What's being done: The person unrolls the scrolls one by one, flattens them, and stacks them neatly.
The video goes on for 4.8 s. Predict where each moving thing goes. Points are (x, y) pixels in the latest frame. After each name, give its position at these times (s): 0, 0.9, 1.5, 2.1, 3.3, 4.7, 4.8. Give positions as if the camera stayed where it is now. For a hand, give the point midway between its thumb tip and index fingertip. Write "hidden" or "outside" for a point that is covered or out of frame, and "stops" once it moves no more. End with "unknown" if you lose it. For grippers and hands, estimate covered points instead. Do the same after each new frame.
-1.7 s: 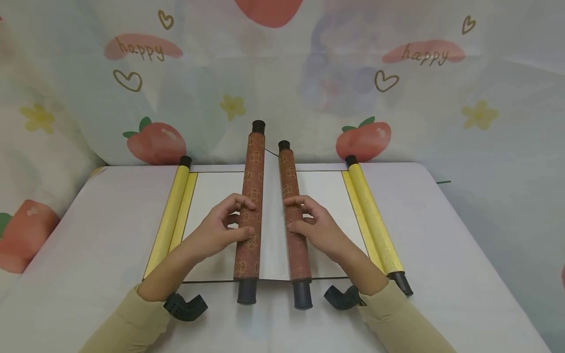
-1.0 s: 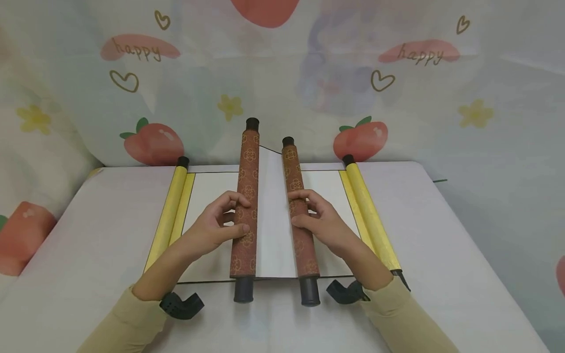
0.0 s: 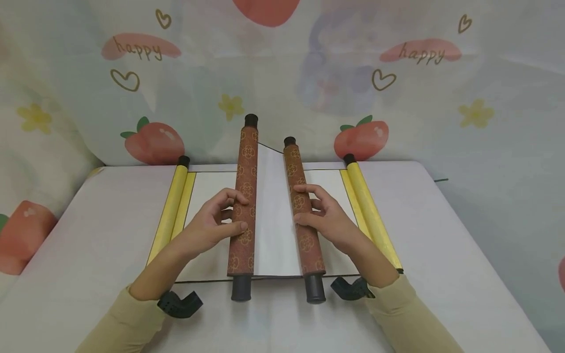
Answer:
right hand: (305, 203) (305, 207) (310, 205) (311, 206) (314, 204) stops

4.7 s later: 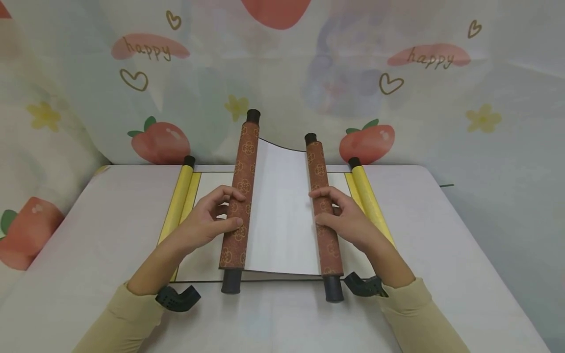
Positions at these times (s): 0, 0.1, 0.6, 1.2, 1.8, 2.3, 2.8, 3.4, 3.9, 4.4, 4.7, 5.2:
left hand: (254, 210) (254, 210) (253, 210) (254, 210) (250, 207) (249, 207) (246, 204) (243, 202) (241, 202) (239, 201) stops
right hand: (324, 206) (322, 207) (325, 207) (330, 208) (335, 202) (333, 203) (338, 195) (342, 197) (339, 201) (345, 198) stops

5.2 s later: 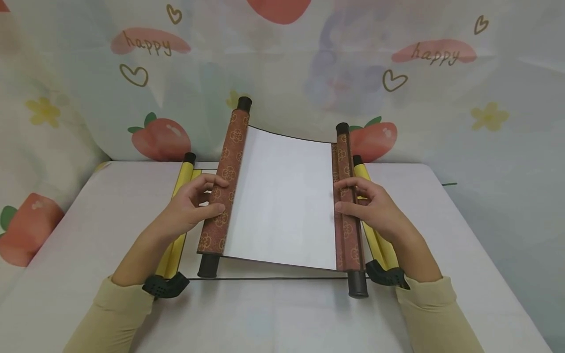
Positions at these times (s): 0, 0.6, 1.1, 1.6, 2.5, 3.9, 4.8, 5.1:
left hand: (236, 196) (233, 194) (233, 198) (229, 199) (228, 197) (216, 209) (212, 210) (211, 213)
right hand: (346, 196) (352, 192) (354, 190) (355, 191) (357, 190) (370, 200) (376, 200) (378, 199)

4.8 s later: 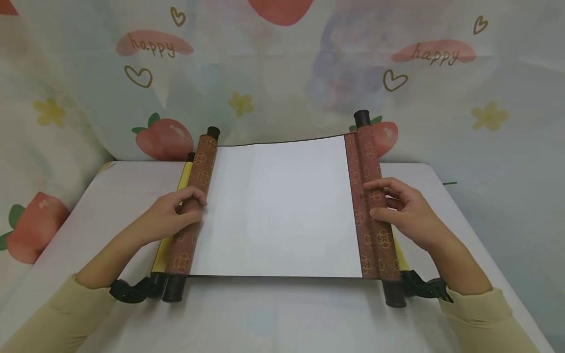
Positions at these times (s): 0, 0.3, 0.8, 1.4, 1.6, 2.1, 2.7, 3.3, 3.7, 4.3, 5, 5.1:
reddish-brown patterned scroll: (283, 206) (284, 205) (283, 207) (283, 206) (283, 206) (282, 207) (281, 207) (279, 208) (276, 208) (273, 209) stops
left hand: (215, 209) (214, 211) (211, 210) (208, 208) (208, 209) (204, 212) (202, 214) (191, 206) (186, 205) (182, 206) stops
right hand: (377, 198) (378, 197) (379, 198) (381, 197) (382, 198) (385, 199) (386, 199) (389, 201) stops

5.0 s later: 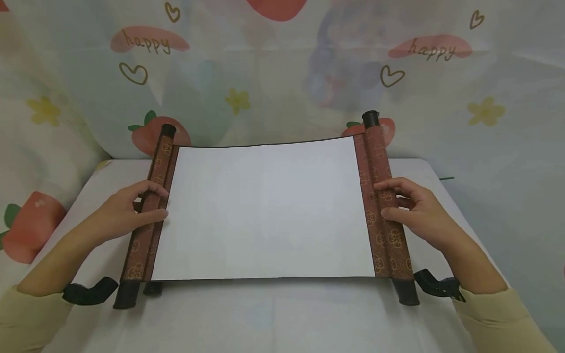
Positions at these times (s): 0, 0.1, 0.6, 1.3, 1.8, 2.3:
reddish-brown patterned scroll: (268, 209) (268, 209) (265, 207) (259, 212) (255, 213) (253, 214)
left hand: (177, 203) (176, 204) (165, 203) (160, 203) (163, 203) (165, 204)
right hand: (386, 198) (387, 199) (389, 198) (375, 204) (365, 203) (357, 204)

